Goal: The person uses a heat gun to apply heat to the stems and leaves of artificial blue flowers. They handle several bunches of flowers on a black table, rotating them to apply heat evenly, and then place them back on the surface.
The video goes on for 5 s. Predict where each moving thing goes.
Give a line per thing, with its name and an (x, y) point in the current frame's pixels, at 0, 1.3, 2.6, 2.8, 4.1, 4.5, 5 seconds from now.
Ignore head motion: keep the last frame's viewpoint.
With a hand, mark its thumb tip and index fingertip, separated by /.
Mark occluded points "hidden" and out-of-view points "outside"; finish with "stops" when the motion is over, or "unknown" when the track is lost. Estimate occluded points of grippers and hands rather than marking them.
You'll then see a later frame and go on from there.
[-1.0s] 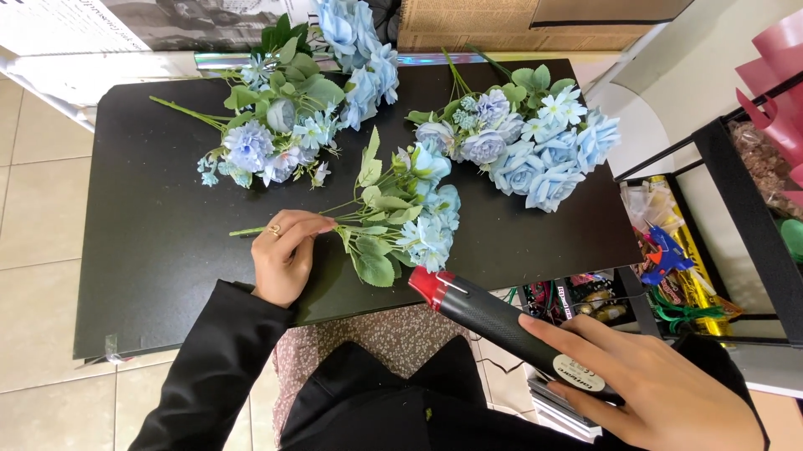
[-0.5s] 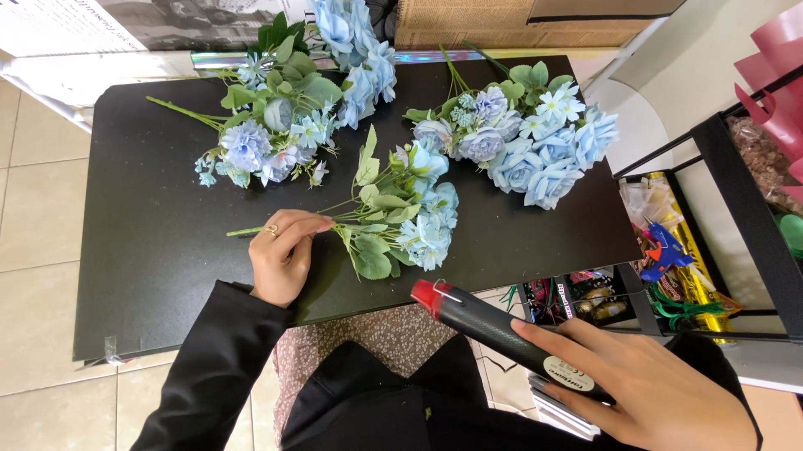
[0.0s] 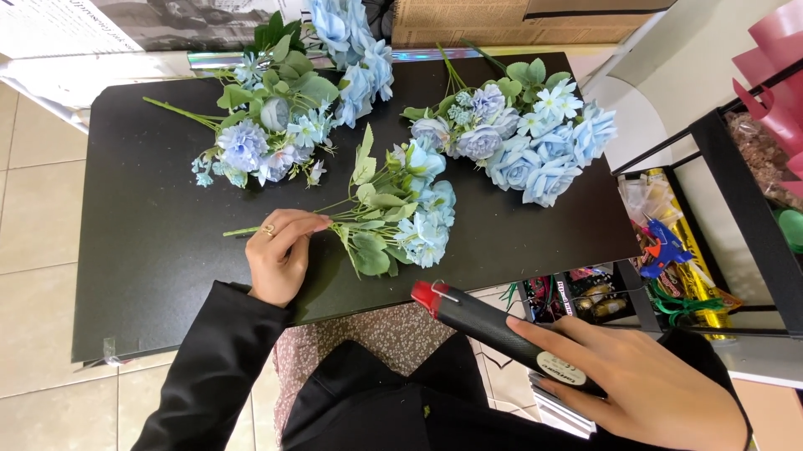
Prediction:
black heat gun with red nozzle: (507, 336) (479, 301) (397, 286) (397, 285) (390, 282) (393, 279) (394, 277)
bunch of artificial light blue flowers: (381, 209) (344, 180) (357, 182) (357, 180) stops
left hand: (308, 220)/(326, 225) (296, 217)/(295, 214) (306, 217)/(305, 214) stops
right hand: (543, 386)/(504, 316) (489, 363)/(506, 301) (412, 338)/(418, 279) (411, 338)/(417, 279) (408, 336)/(412, 275) (410, 331)/(415, 271) (412, 331)/(416, 273)

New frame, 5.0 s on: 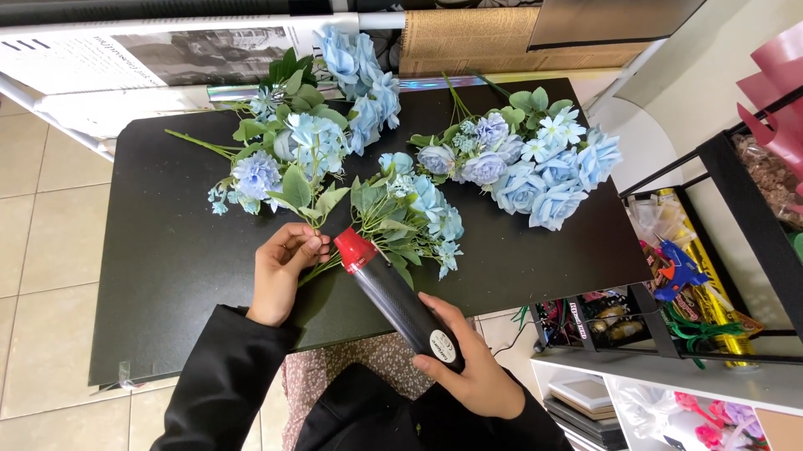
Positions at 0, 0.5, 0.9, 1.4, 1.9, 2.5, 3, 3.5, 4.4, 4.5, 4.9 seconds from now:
black heat gun with red nozzle: (400, 301) (423, 289) (535, 286) (498, 357) (485, 369) (565, 339) (492, 343) (414, 296) (411, 295) (414, 295) (429, 299)
bunch of artificial light blue flowers: (363, 200) (358, 199) (375, 222) (382, 217) (382, 211) (360, 197) (367, 185) (365, 169) stops
left hand: (316, 243)/(316, 237) (317, 243)/(318, 237) (309, 245)/(317, 244) (303, 227)/(329, 231) (337, 225)/(344, 225) (313, 224)/(313, 213) (311, 227)/(313, 219) (322, 228)/(324, 225) (323, 233)/(322, 230) stops
right hand: (418, 356)/(422, 297) (441, 344)/(443, 286) (540, 346)/(541, 299) (491, 392)/(481, 337) (491, 385)/(456, 333) (564, 365)/(535, 323) (483, 368)/(473, 323) (404, 319)/(403, 295) (404, 304)/(398, 296) (409, 305)/(402, 297) (425, 314)/(417, 290)

